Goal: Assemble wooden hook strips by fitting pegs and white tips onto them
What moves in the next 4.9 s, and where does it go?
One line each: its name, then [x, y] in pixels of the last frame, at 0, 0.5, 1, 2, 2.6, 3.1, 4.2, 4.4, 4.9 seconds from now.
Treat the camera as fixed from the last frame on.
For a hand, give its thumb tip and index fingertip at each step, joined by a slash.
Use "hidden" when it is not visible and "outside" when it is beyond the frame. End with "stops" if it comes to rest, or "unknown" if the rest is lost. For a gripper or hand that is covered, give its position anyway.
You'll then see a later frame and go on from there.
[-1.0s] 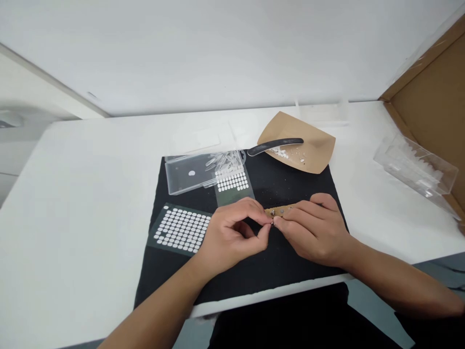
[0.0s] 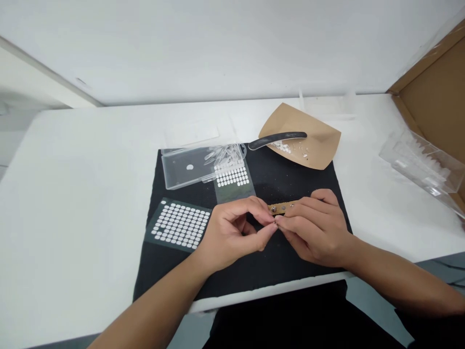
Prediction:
small metal peg: [276, 222] [277, 222] [278, 221] [277, 216] [281, 211] [283, 211] [305, 183] [305, 181] [304, 188]
left hand: [276, 228]/[273, 226] [272, 224]/[277, 223] [275, 226]/[276, 221] [276, 221]/[275, 220] [280, 216]/[279, 212] [283, 216]/[280, 215] [284, 147]/[289, 146] [284, 128]/[291, 131] [271, 213]/[270, 197]
right hand: [282, 219]/[283, 226] [282, 219]/[279, 220] [280, 219]/[278, 217] [282, 213]/[275, 214] [289, 209]/[278, 213] [289, 209]/[283, 211] [312, 188]/[308, 188] [314, 182]/[308, 183] [308, 188]/[304, 190]

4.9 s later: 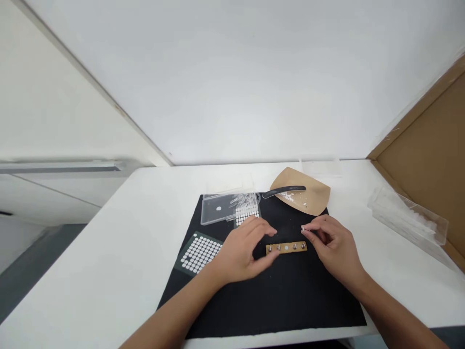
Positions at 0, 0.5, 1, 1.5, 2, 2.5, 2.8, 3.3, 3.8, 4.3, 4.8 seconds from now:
small metal peg: [303, 231] [288, 242] [285, 247] [286, 248] stops
left hand: [276, 249]/[275, 235] [275, 259]/[276, 245] [273, 253]/[273, 247] [273, 255]/[272, 249] [273, 254]/[272, 249] [261, 234]/[262, 232] [238, 213]/[237, 209] [225, 207]/[229, 206] [225, 206]/[226, 202] [234, 204]/[234, 208] [266, 225]/[266, 221]
right hand: [304, 230]/[302, 231] [289, 240]/[288, 243] [282, 248]/[287, 250] [286, 249]/[285, 249] [288, 249]/[285, 249] [290, 255]/[287, 245] [289, 259]/[286, 248] [288, 263]/[286, 251] [289, 262]/[285, 246] [291, 263]/[286, 240] [293, 248]/[288, 232]

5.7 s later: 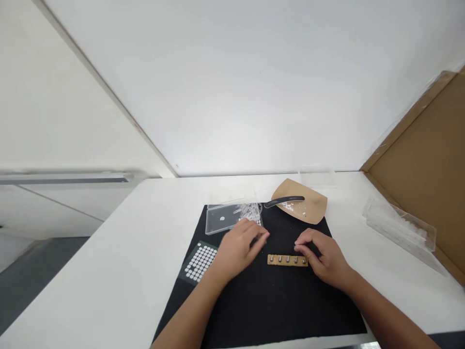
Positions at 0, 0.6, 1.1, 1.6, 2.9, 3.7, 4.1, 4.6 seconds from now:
black curved nail file: [284, 200] [285, 200] [285, 212] [275, 230] [285, 217] [286, 220] stops
brown paper tray: [299, 202] [301, 201] [295, 211] [291, 223] [286, 223] stops
clear plastic nail tip: [299, 226] [314, 223] [320, 221] [313, 224] [309, 222] [294, 215] [295, 214] [290, 222]
left hand: [266, 234]/[265, 236] [278, 216]/[283, 209] [282, 226]/[280, 228] [277, 227]/[272, 223] [279, 225]/[280, 223] [283, 227]/[288, 227] stops
right hand: [299, 246]/[297, 248] [317, 224]/[316, 227] [323, 221]/[321, 224] [315, 228]/[310, 220] [312, 223]/[312, 228] [298, 215]/[299, 222] [297, 216]/[299, 223] [293, 220]/[295, 229]

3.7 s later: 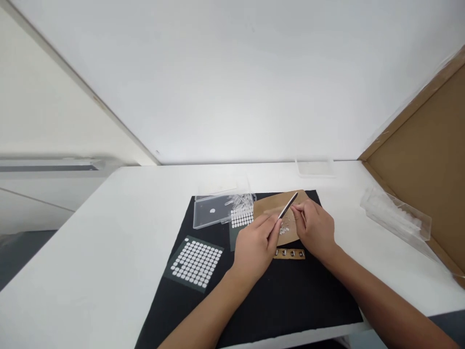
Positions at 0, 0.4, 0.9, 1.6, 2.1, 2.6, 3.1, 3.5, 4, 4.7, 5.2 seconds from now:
black curved nail file: [283, 212] [284, 212] [284, 212] [283, 203] [287, 214] [287, 213] [284, 213] [283, 214] [285, 220] [285, 218] [283, 215]
clear plastic nail tip: [292, 207] [293, 206] [288, 215] [291, 215] [288, 224] [287, 227] [285, 223] [285, 223] [296, 214] [293, 214] [288, 216]
left hand: [280, 220]/[285, 220] [279, 223]/[284, 221] [279, 222]/[282, 222] [278, 221]/[281, 207] [282, 228]/[288, 222] [280, 228]/[286, 224] [274, 225]/[283, 222] [277, 225]/[284, 222] [284, 225]/[280, 212] [283, 226]/[283, 218] [280, 224]/[283, 217]
right hand: [296, 207]/[297, 215] [295, 208]/[297, 216] [291, 213]/[293, 222] [292, 217]/[296, 220] [290, 225]/[293, 229] [289, 233]/[291, 230] [289, 225]/[286, 225] [289, 225]/[289, 228] [298, 217]/[297, 219] [296, 215]/[296, 220] [292, 216]/[294, 225]

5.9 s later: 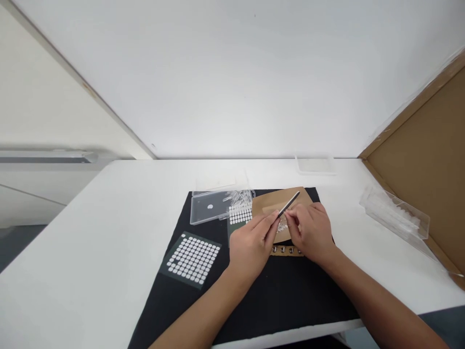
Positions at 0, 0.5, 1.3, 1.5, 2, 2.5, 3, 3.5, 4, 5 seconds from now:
clear plastic nail tip: [286, 212] [289, 209] [291, 206] [291, 209] [296, 206] [293, 207] [292, 206] [286, 209] [289, 203] [288, 205]

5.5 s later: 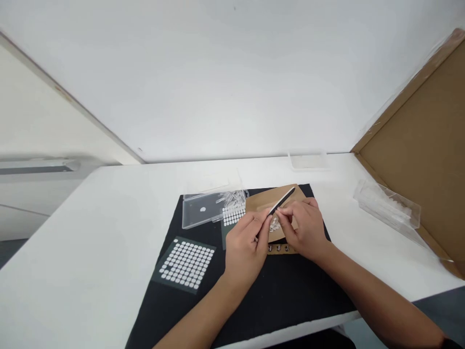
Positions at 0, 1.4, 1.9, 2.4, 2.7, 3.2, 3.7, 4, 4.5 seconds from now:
black curved nail file: [274, 209] [280, 214] [280, 216] [281, 215] [282, 215] [283, 215] stops
clear plastic nail tip: [278, 209] [283, 226] stops
left hand: [268, 219]/[275, 212] [281, 230]/[284, 226] [281, 229]/[285, 231] [274, 226]/[280, 227] [274, 228]/[281, 229] [274, 231]/[282, 227] [276, 233]/[282, 229] [277, 235]/[282, 232] [274, 235]/[278, 233]
right hand: [280, 213]/[283, 220] [280, 232]/[286, 238] [279, 226]/[286, 221] [281, 227]/[282, 223] [286, 225]/[284, 226] [289, 227]/[288, 231] [291, 232]/[289, 234] stops

